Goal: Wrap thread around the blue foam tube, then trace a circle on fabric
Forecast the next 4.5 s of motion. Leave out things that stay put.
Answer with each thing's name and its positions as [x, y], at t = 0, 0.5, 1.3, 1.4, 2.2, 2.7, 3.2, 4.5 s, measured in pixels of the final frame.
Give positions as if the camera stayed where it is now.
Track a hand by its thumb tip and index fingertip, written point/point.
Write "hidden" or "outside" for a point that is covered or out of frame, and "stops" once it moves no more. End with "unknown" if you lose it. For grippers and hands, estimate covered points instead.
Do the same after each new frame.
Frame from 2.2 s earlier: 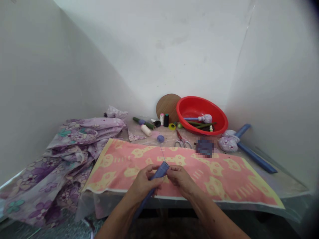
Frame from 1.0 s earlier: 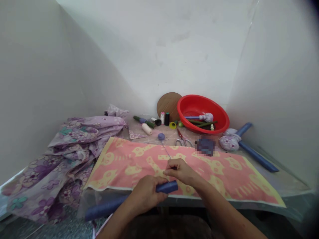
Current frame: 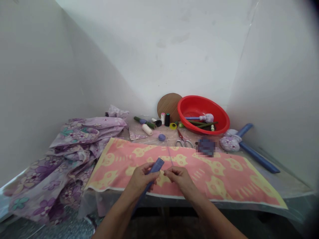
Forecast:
blue thread-wrapped foam tube: [148, 187] [151, 175] [121, 206] [122, 205] [149, 194] [152, 176] [124, 207] [154, 176]
left hand: [161, 172]/[160, 166] [160, 175]/[158, 166] [161, 191]/[165, 189] [163, 192]/[167, 191] [164, 179]/[163, 172] [160, 178]/[160, 172] [164, 193]/[167, 189] [163, 178]/[164, 173]
right hand: [165, 171]/[168, 178] [168, 177]/[168, 183] [163, 176]/[163, 178] [164, 177]/[165, 179] [164, 173]/[168, 179] [167, 178]/[167, 183] [164, 173]/[165, 175] [168, 177]/[167, 183]

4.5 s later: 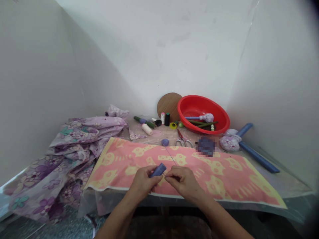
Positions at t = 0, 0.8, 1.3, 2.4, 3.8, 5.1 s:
blue thread-wrapped foam tube: [154, 175] [155, 184] [149, 190] [122, 203] [118, 206] [154, 177]
left hand: [162, 177]/[163, 172] [166, 189]/[171, 184] [162, 174]/[161, 168] [163, 197]/[167, 195] [160, 187]/[164, 182] [163, 177]/[165, 173]
right hand: [168, 177]/[166, 182] [167, 172]/[170, 177] [165, 172]/[166, 179] [164, 176]/[168, 180] [164, 173]/[164, 176] [166, 175]/[169, 183]

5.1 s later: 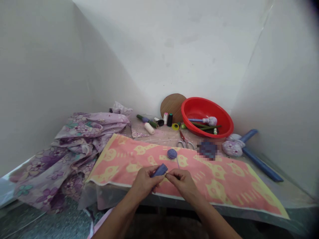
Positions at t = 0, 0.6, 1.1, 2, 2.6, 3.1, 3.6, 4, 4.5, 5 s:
blue thread-wrapped foam tube: [155, 175] [122, 202] [157, 177] [140, 147] [146, 137] [149, 137] [155, 134] [133, 144] [137, 142] [161, 136]
small ball of blue thread: [172, 154] [172, 154] [172, 154] [159, 133] hidden hidden [159, 123] stops
left hand: [165, 176]/[166, 172] [163, 188]/[165, 186] [168, 180]/[169, 175] [158, 123]/[158, 121] [162, 131]/[164, 130] [161, 132]/[163, 132] [161, 136]/[162, 135] [159, 140]/[160, 142] [162, 145]/[162, 148] [169, 138]/[170, 138]
right hand: [167, 175]/[170, 183] [166, 174]/[166, 178] [167, 167]/[172, 174] [169, 132]/[169, 135] [169, 134]/[164, 128] [164, 131]/[164, 136] unknown

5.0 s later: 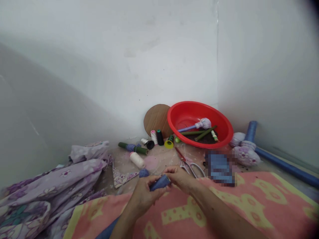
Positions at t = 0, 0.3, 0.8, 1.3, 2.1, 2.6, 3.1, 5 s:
blue thread-wrapped foam tube: [154, 187] [150, 181] [145, 179] [145, 180] [111, 223] [115, 219] [149, 183] [110, 223]
left hand: [167, 188]/[168, 184] [160, 182]/[159, 173] [155, 178]/[154, 172] [153, 180]/[153, 173] [158, 195]/[158, 198] [161, 201]/[164, 204] [161, 185]/[162, 177] [158, 198]/[161, 199]
right hand: [162, 175]/[163, 179] [161, 176]/[163, 180] [158, 179]/[163, 187] [159, 180]/[162, 189] [160, 183]/[160, 186] [160, 184]/[162, 187] [161, 177]/[165, 183] [158, 186]/[161, 189]

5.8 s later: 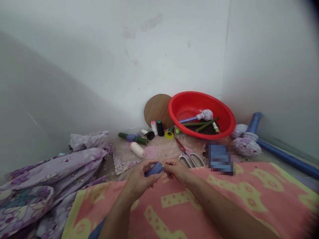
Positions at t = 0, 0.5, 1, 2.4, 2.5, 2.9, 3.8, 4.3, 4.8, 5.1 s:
blue thread-wrapped foam tube: [149, 173] [141, 167] [110, 210] [110, 211] [109, 212] [148, 171] [109, 208] [110, 208] stops
left hand: [160, 175]/[160, 165] [150, 166]/[148, 157] [152, 174]/[155, 172] [162, 181]/[165, 175] [162, 179]/[163, 170] [159, 174]/[158, 162] [152, 169]/[152, 163] [157, 181]/[156, 184] [159, 190]/[165, 189] [161, 185]/[167, 183]
right hand: [161, 166]/[164, 171] [159, 167]/[156, 169] [159, 172]/[157, 175] [162, 167]/[166, 171] [163, 165]/[166, 169] [161, 165]/[163, 170] [159, 171]/[159, 176] [159, 172]/[158, 176] [160, 174]/[162, 175] [161, 169]/[163, 171]

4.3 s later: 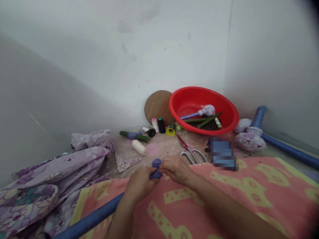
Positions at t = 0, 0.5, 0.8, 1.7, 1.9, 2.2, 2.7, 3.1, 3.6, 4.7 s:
blue thread-wrapped foam tube: [113, 205] [115, 202] [113, 204] [148, 168] [146, 166] [145, 164] [121, 194] [125, 191] [145, 165] [126, 194]
left hand: [158, 178]/[159, 180] [161, 187]/[167, 186] [163, 182]/[169, 179] [160, 168]/[161, 160] [157, 166]/[157, 159] [155, 164]/[153, 155] [155, 163]/[153, 153] [156, 161]/[154, 151] [155, 163]/[151, 153] [160, 160]/[159, 148]
right hand: [161, 169]/[160, 173] [161, 171]/[163, 172] [163, 166]/[165, 168] [162, 161]/[160, 166] [160, 164]/[162, 171] [160, 165]/[165, 174] [160, 163]/[165, 173] [161, 163]/[161, 172] [161, 166]/[165, 176] [165, 164]/[170, 174]

